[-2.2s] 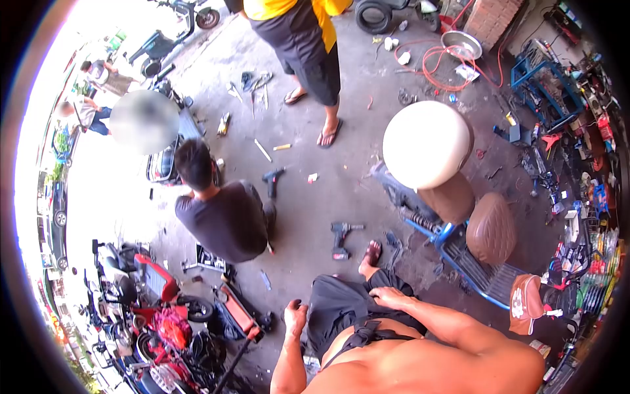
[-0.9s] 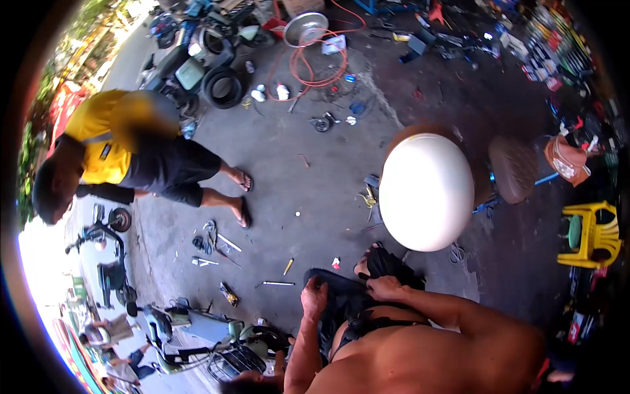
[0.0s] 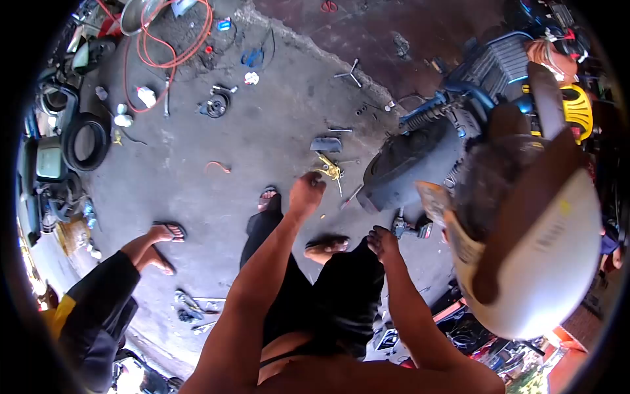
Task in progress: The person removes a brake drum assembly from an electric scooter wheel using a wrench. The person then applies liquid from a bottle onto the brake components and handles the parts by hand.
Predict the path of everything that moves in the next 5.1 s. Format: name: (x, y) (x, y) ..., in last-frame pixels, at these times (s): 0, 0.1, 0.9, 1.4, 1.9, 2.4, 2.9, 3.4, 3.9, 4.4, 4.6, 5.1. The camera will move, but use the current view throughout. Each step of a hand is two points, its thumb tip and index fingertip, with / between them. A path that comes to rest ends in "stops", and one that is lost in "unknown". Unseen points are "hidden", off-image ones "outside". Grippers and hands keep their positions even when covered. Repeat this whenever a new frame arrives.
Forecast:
scooter wheel with black tire: (392, 169) (392, 169) (388, 157) (381, 165) (383, 165) (384, 171) (382, 176) (383, 177) (384, 178) (382, 173) (382, 175) (382, 179)
left hand: (322, 183)/(318, 173) (333, 168)/(328, 160) (379, 165)/(365, 147) (369, 150)/(357, 139) (369, 160)/(360, 156) (367, 168)/(361, 159) (371, 192)/(363, 175) (361, 183)/(362, 176) (362, 183)/(364, 175) (356, 181)/(358, 173) (354, 187)/(354, 180) (353, 185)/(353, 175)
right hand: (378, 229)/(374, 226) (381, 214)/(377, 212) (401, 190)/(407, 180) (382, 190)/(391, 183) (394, 199)/(399, 189) (395, 207)/(400, 199) (387, 225)/(398, 218) (375, 215)/(388, 212) (373, 215)/(387, 210) (373, 217)/(391, 211) (370, 217)/(395, 212) (378, 232)/(381, 232)

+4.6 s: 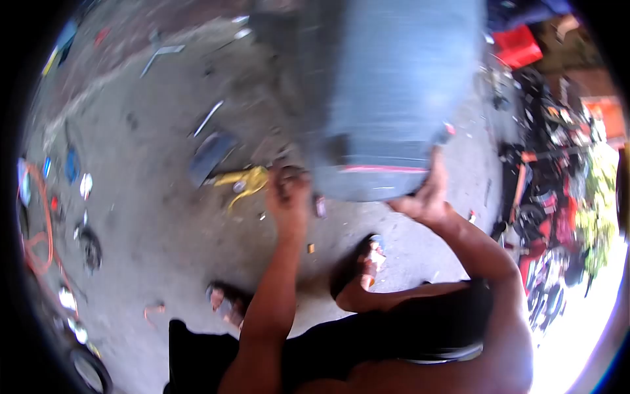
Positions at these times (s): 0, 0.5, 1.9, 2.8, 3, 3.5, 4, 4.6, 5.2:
large silver combination wrench: (78, 290) (78, 290) (78, 290) (78, 290) (78, 290) (78, 290) (73, 286) (90, 299) (129, 186)
left hand: (296, 173)/(284, 162) (280, 175)/(264, 155) (167, 208)/(165, 200) (197, 306)/(191, 299) (167, 296)/(161, 290) (104, 294)/(101, 295) (89, 300)/(85, 304) (98, 301)/(102, 305) (140, 233)/(145, 226)
right hand: (380, 196)/(414, 136) (407, 194)/(408, 188) (385, 304)/(393, 299) (374, 215)/(375, 204) (383, 220)/(384, 213) (328, 260)/(333, 240) (120, 249)/(103, 225) (112, 236)/(106, 219) (231, 192)/(226, 192)

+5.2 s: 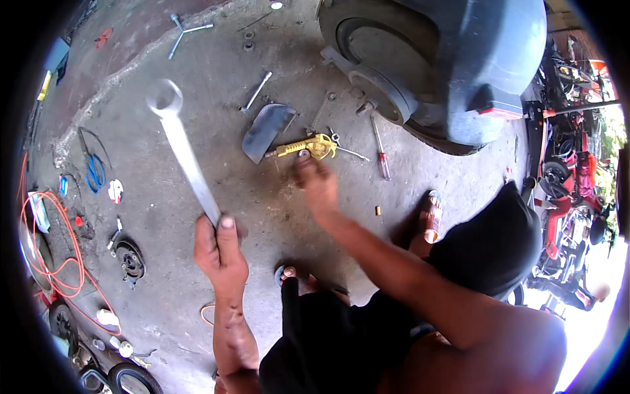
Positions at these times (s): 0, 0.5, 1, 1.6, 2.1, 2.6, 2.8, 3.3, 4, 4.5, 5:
large silver combination wrench: (191, 165) (208, 170) (324, 85) (348, 135) (343, 135) (305, 181) (295, 186) (276, 178) (319, 203) (342, 226) (342, 226)
red-handled screwdriver: (381, 155) (380, 144) (382, 120) (382, 124) (384, 123) (385, 122) (386, 121) (377, 128) (385, 157) stops
scooter wheel with black tire: (394, 64) (394, 64) (394, 64) (394, 64) (394, 64) (394, 64) (394, 64) (394, 64) (394, 64) (394, 64) (405, 78)
left hand: (219, 217)/(221, 208) (295, 134)/(307, 134) (330, 130)/(331, 130) (362, 177)/(362, 181) (364, 185)/(364, 187) (322, 216)/(321, 215) (294, 223)/(292, 219) (329, 174)/(330, 171) (309, 232)/(300, 228) (358, 128)/(339, 105) (374, 110)/(363, 97)
right hand: (303, 159)/(296, 162) (395, 149)/(383, 149) (383, 113)/(369, 109) (386, 129)/(372, 125) (386, 120)/(367, 113) (380, 106)/(364, 100) (378, 107)/(361, 103) (381, 133)/(365, 130) (358, 153)/(353, 151) (481, 169)/(494, 143) (477, 146)/(491, 92)

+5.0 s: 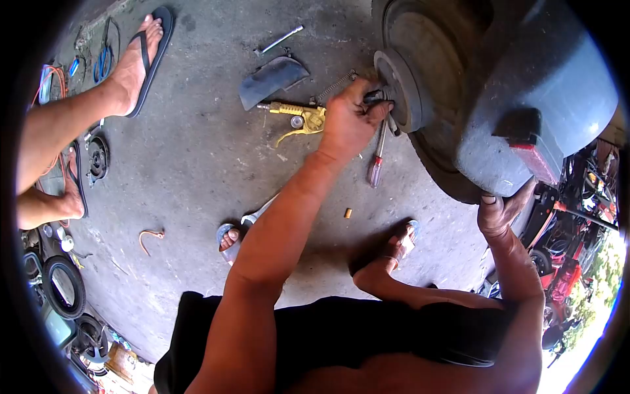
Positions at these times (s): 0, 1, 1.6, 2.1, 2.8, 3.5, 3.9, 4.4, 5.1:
large silver combination wrench: (266, 206) hidden (297, 182) (275, 202) (346, 188) (366, 161) (367, 149) (351, 147) (338, 180)
scooter wheel with black tire: (438, 89) (439, 88) (439, 89) (437, 88) (443, 101) (437, 104) stops
left hand: (388, 105)/(382, 86) (380, 105)/(377, 88) (291, 204)/(292, 178) (267, 222)/(258, 208) (369, 171)/(352, 150) (392, 161)/(386, 151) (387, 151)/(382, 142) (382, 150)/(381, 149) (369, 135)/(342, 103)
right hand: (484, 195)/(525, 147) (482, 196)/(523, 152) (481, 196)/(510, 151) (486, 187)/(527, 137) (488, 192)/(524, 125) stops

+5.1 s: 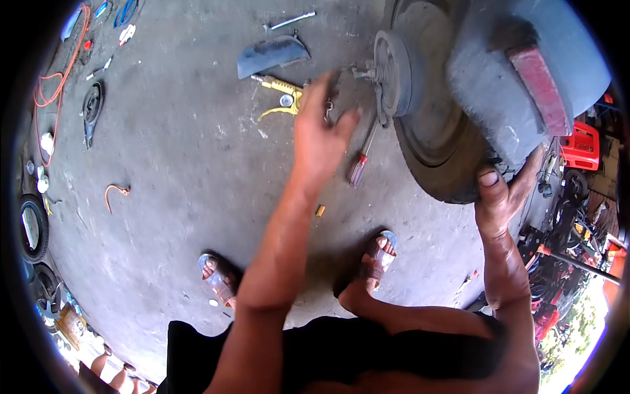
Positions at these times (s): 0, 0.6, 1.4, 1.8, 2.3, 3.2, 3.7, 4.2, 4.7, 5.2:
large silver combination wrench: (312, 151) (303, 185) stops
small metal axle nut: (371, 74) (373, 72) (373, 72) (373, 74) (360, 76) (361, 80) (246, 134) (233, 124) stops
left hand: (356, 110)/(333, 72) (382, 84)/(380, 66) (383, 86)/(379, 67) (379, 89)/(378, 70) (362, 88)/(362, 72) (363, 87)/(364, 62) (250, 136)/(241, 124) (238, 125)/(229, 110) (396, 121)/(383, 21) (400, 121)/(387, 19)
right hand: (489, 170)/(525, 117) (484, 172)/(527, 121) (486, 175)/(530, 124) (485, 178)/(529, 130) (486, 188)/(525, 139) (478, 196)/(517, 154) (487, 186)/(517, 162) (494, 185)/(533, 151) (484, 183)/(531, 132) (482, 185)/(529, 142)

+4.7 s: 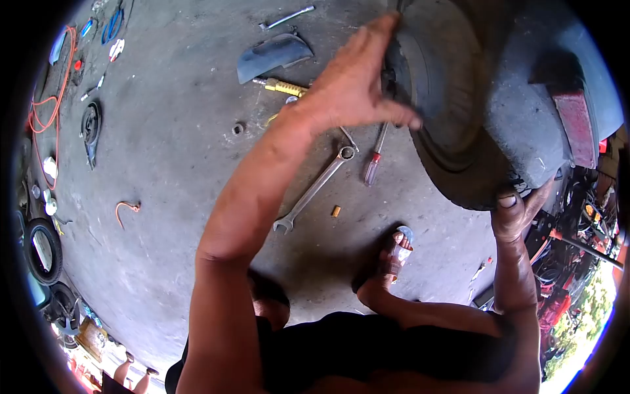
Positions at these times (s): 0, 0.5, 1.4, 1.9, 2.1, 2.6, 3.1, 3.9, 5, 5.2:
round gray brake backing plate with arm: (408, 74) (412, 75) (254, 141) (180, 166) (158, 206) (180, 197) (187, 194) (115, 150) (143, 132) (164, 131)
small dark round brake insert: hidden hidden (243, 141) (150, 198) (130, 243) (141, 223) (134, 208) (89, 273) stops
scooter wheel with black tire: (453, 94) (455, 90) (442, 84) stops
left hand: (412, 126)/(393, 17) (416, 125)/(396, 15) (182, 149)/(223, 115) (118, 218)/(126, 172) (171, 266)/(114, 206) (167, 221)/(147, 196) (136, 228)/(142, 222) (188, 248)/(187, 239) (209, 246)/(207, 239) (207, 249)/(208, 244)
right hand: (503, 197)/(549, 136) (501, 197)/(546, 144) (399, 272)/(412, 222) (213, 241)/(210, 237) (200, 264)/(201, 246) (207, 232)/(214, 226) (205, 232)/(215, 233) (132, 189)/(101, 168) (155, 165)/(132, 146) (183, 165)/(161, 148)

